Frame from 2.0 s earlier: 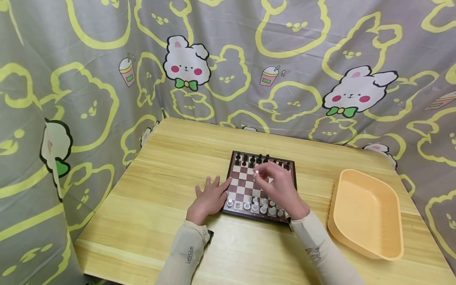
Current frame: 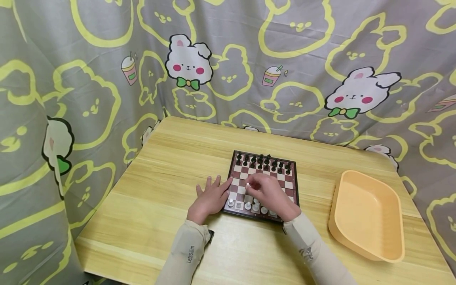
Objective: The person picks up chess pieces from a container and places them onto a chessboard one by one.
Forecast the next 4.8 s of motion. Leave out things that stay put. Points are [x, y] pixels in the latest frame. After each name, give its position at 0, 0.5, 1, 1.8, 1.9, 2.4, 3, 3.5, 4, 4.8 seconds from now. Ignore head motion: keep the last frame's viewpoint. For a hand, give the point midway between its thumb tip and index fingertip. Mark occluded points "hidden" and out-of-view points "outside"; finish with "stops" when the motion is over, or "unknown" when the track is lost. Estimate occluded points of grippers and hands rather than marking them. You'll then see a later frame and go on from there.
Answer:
white chess pawn: [248, 184] [249, 190] [248, 195] stops
right hand: [246, 188] [247, 193] [246, 198] [247, 200] [248, 200] [251, 195] [326, 191] [355, 226] unknown

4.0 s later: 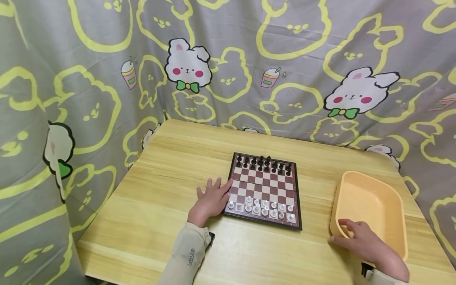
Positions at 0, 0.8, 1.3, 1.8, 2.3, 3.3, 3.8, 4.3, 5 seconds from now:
white chess pawn: hidden hidden [347, 226] [368, 210] [354, 219] [375, 210] [397, 204] [401, 202] [379, 192]

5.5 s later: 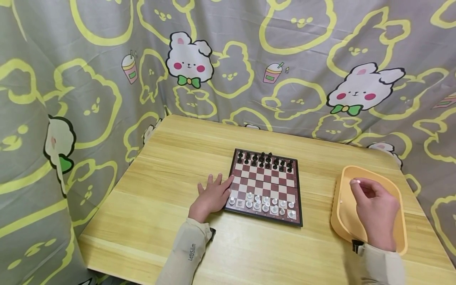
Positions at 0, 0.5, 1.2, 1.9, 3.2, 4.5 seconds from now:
white chess pawn: [357, 181] [338, 177] [308, 171] [282, 169] [236, 179] [233, 191]
right hand: [358, 182] [338, 177] [308, 173] [280, 171] [235, 182] [230, 192]

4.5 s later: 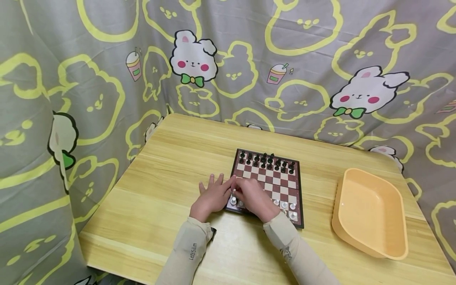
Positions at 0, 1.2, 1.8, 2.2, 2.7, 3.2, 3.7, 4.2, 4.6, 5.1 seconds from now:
white chess pawn: [342, 205] hidden hidden [344, 213] [362, 206] [382, 200] [377, 193] [350, 182] [321, 176] [291, 175]
right hand: [232, 192] [324, 182] [347, 209] [345, 214] [366, 204] [381, 202] [379, 192] [352, 181] [323, 177] [291, 176]

